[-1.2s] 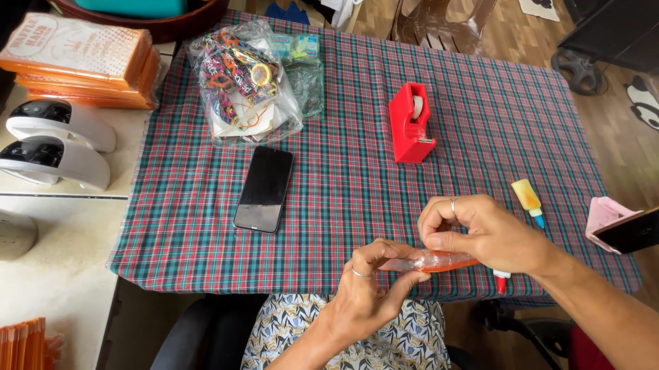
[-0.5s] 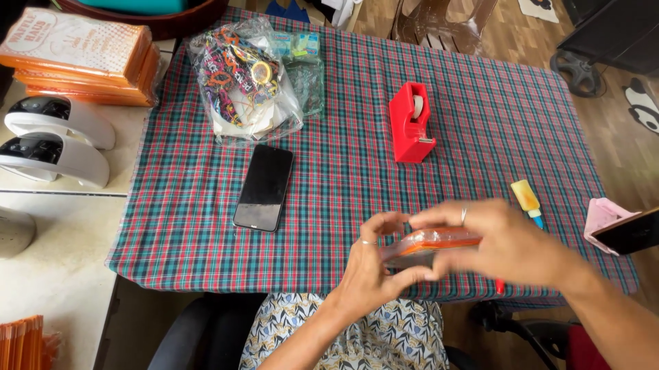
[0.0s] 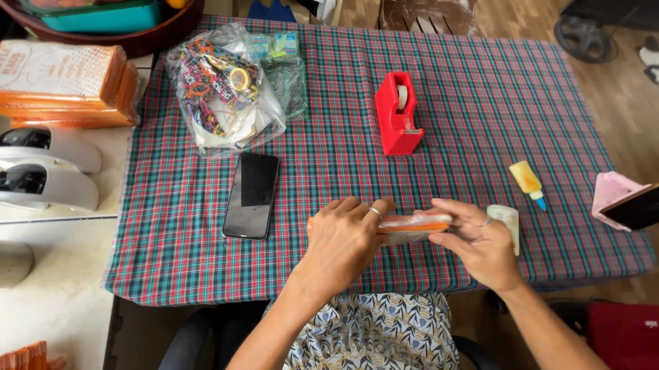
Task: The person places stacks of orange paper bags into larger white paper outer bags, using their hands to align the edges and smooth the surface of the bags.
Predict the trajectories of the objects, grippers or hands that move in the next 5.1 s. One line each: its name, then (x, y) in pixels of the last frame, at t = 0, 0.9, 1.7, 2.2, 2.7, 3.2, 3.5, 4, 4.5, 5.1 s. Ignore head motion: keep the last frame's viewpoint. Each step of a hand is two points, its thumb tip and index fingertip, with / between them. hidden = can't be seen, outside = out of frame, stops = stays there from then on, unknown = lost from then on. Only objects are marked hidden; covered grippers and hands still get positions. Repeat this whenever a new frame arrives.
plastic-wrapped pack of orange and white paper bags: (383, 226) (381, 236) (366, 238) (368, 237) (379, 245) (380, 238) (378, 243) (324, 237) (63, 14) (82, 60)
left hand: (382, 234)/(388, 209) (386, 247)/(391, 206) (336, 204)/(332, 187) (366, 234)/(361, 201) (361, 232)/(340, 189) (343, 227)/(322, 214) (332, 223)/(309, 208) (247, 222)/(256, 221) (179, 230)/(170, 224) (183, 226)/(172, 220)
right hand: (431, 239)/(434, 201) (420, 239)/(420, 227) (413, 217)/(405, 202) (376, 247)/(387, 205) (398, 258)/(416, 212) (409, 233)/(425, 213) (407, 220)/(415, 199) (362, 207)/(360, 191) outside (132, 43)/(145, 50)

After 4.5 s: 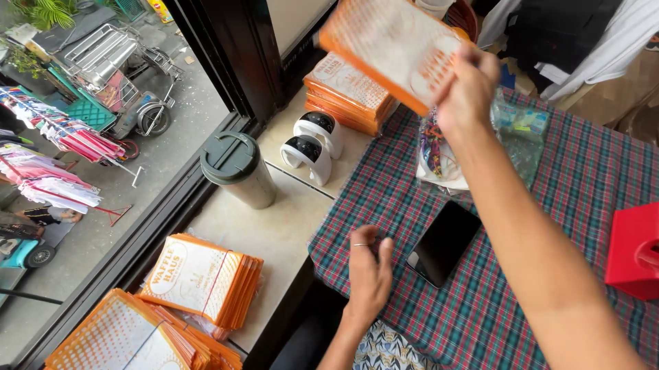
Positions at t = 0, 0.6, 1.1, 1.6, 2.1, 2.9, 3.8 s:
plastic-wrapped pack of orange and white paper bags: (393, 46) (358, 72) (345, 71) stops
banded bundle of orange and white paper bags: (201, 279) (201, 279) (201, 279) (262, 274) (591, 369) (599, 365) outside
left hand: (388, 240)/(377, 229) (392, 239)/(380, 227) (266, 305)/(209, 303) (316, 304)/(271, 302) outside/(605, 305) outside/(585, 364) outside
right hand: (459, 52)/(466, 54) (404, 74)/(411, 82) (217, 249)/(246, 231) (276, 279)/(292, 261) outside/(628, 364) outside outside

